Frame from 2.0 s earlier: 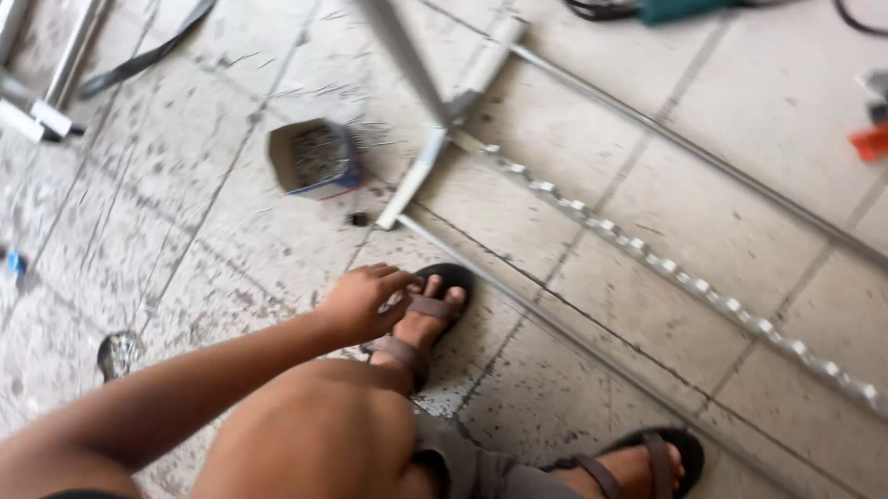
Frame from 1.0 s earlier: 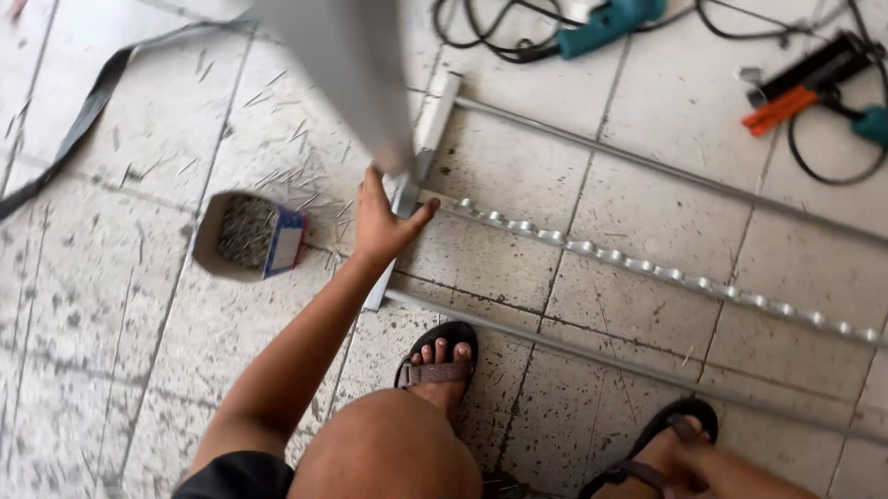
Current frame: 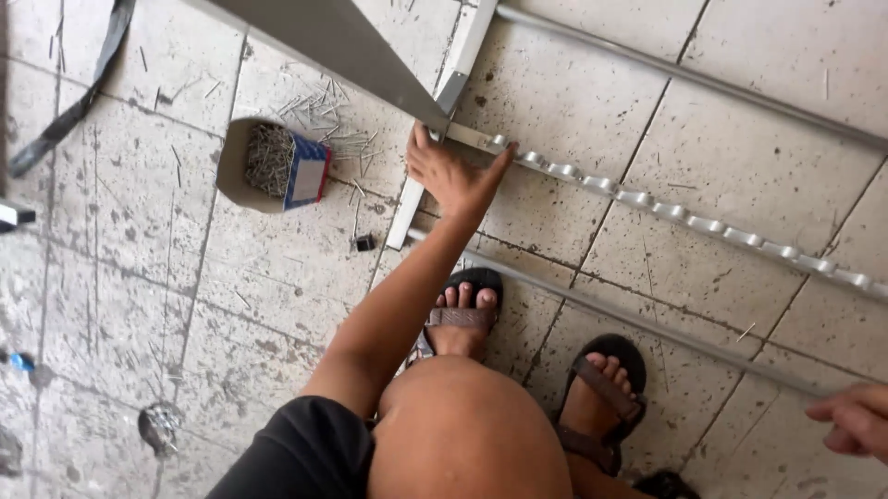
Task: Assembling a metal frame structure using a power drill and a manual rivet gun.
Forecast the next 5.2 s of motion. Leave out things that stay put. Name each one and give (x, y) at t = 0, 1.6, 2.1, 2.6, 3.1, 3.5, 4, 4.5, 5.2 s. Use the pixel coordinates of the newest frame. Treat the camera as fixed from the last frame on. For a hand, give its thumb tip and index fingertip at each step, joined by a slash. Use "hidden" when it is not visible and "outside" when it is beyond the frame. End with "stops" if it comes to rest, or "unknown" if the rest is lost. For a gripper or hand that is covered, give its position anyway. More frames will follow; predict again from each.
small angle-cut aluminum tube piece: hidden hidden outside outside (711, 12) (710, 183) (704, 240) (655, 249) (609, 160)
small angle-cut aluminum tube piece: hidden hidden outside outside (725, 7) (715, 15) stops
scrap of blue protective film: hidden hidden hidden hidden (671, 50) (635, 181) (662, 207) (458, 157) hidden
left hand: (515, 145)/(415, 120) (528, 138)/(439, 101) (527, 135)/(439, 96) (517, 154)/(433, 119) (537, 205)/(474, 138) (673, 204)/(674, 172) (667, 218)/(674, 215) (452, 172)/(453, 153) (508, 154)/(431, 109)

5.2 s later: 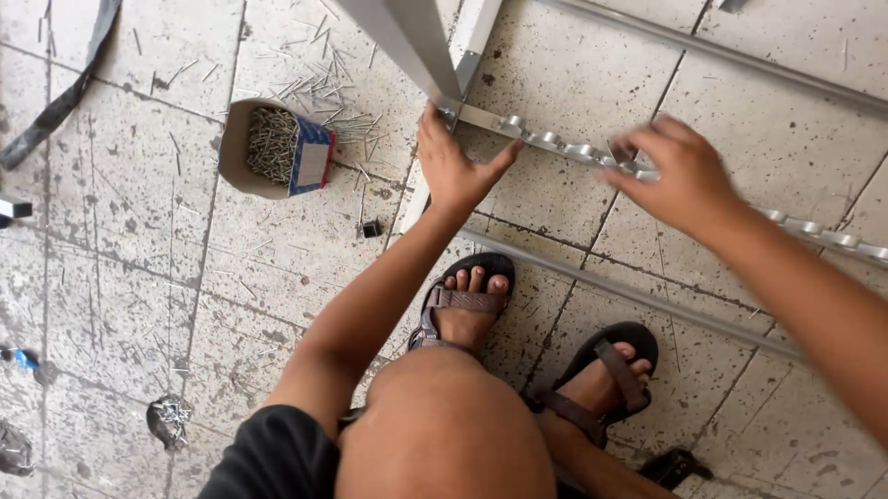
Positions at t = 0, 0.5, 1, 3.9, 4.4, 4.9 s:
small angle-cut aluminum tube piece: (623, 150) (617, 102) (505, 79) outside stops
left hand: (515, 144)/(433, 98) (532, 129)/(430, 110) (529, 132)/(434, 98) (527, 122)/(416, 99) (473, 128)/(436, 97) (472, 122)/(449, 119)
right hand: (608, 177)/(616, 151) (595, 101)/(612, 101) (494, 95)/(494, 66) unknown

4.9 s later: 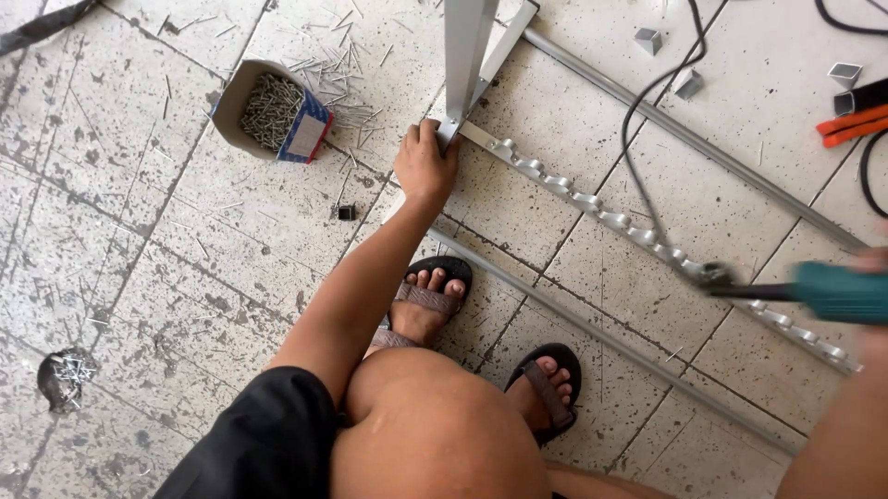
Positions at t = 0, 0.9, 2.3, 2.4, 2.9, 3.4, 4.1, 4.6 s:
teal corded power drill: (846, 294) (617, 177) (539, 115) (531, 107) (551, 115) (561, 142) (548, 140) outside
left hand: (459, 139)/(439, 132) (523, 155)/(432, 116) (522, 159)/(448, 112) (523, 159)/(450, 115) (520, 157)/(450, 117) (516, 159)/(449, 116) (510, 153)/(449, 114) (523, 156)/(462, 113)
right hand: outside/(880, 244) (596, 209)/(606, 192) (559, 154)/(568, 71) (556, 142)/(553, 59) (574, 153)/(581, 74) (582, 180)/(599, 104) (567, 185)/(573, 112) (635, 26)/outside

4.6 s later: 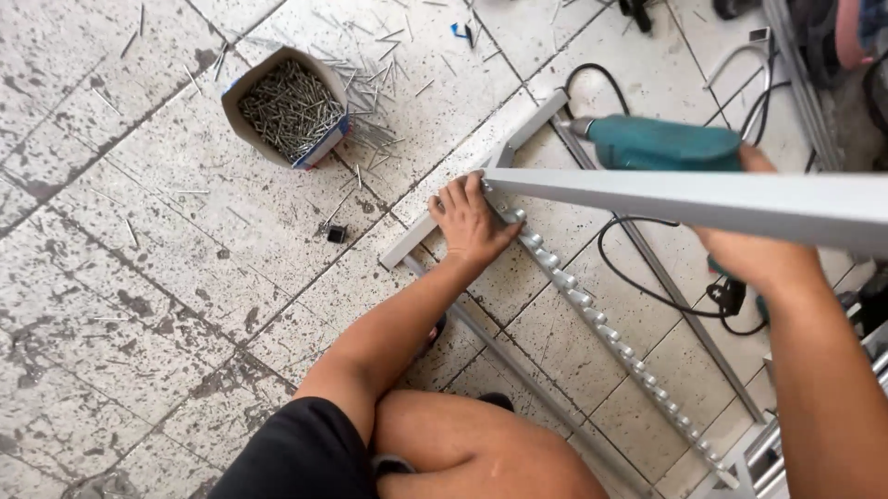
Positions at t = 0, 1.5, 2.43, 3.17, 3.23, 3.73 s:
teal corded power drill: (666, 147) (657, 97) (517, 312) (478, 305) (481, 302) (460, 293)
left hand: (520, 228)/(479, 174) (523, 230)/(481, 176) (539, 225)/(496, 170) (551, 225)/(505, 173) (552, 225)/(505, 173) (544, 226)/(502, 172)
right hand: (684, 194)/(701, 155) (666, 138)/(692, 71) (565, 364)/(555, 286) (519, 342)/(498, 281) (523, 343)/(501, 277) (516, 332)/(468, 268)

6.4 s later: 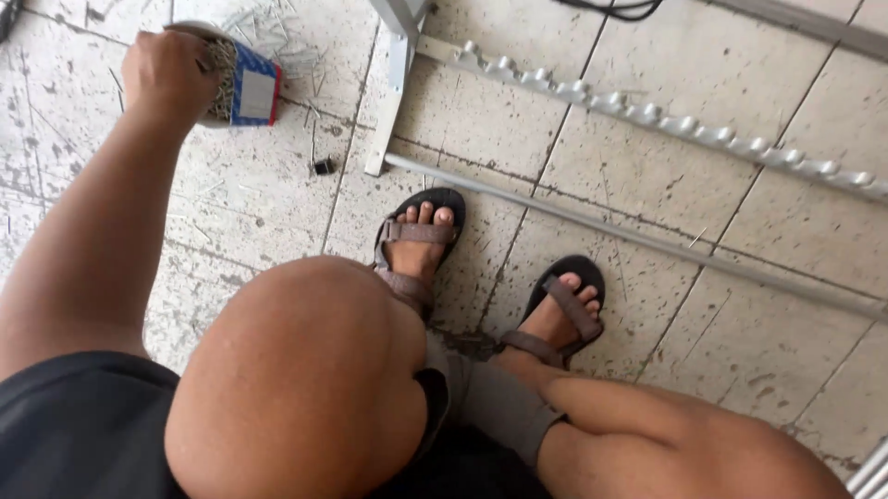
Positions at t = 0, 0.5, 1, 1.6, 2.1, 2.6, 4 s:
black rivet gun with yellow grips: hidden (804, 253) (531, 176) (469, 158) (487, 163) (506, 161) (462, 67)
silver blind rivet: hidden (352, 158) (435, 133) (411, 108) (425, 98) (438, 121) hidden
left hand: (216, 75)/(206, 66) (346, 138)/(344, 146) (415, 124)/(410, 130) (407, 87)/(409, 98) (399, 82)/(405, 95) (431, 114)/(423, 129) (463, 66)/(391, 37)

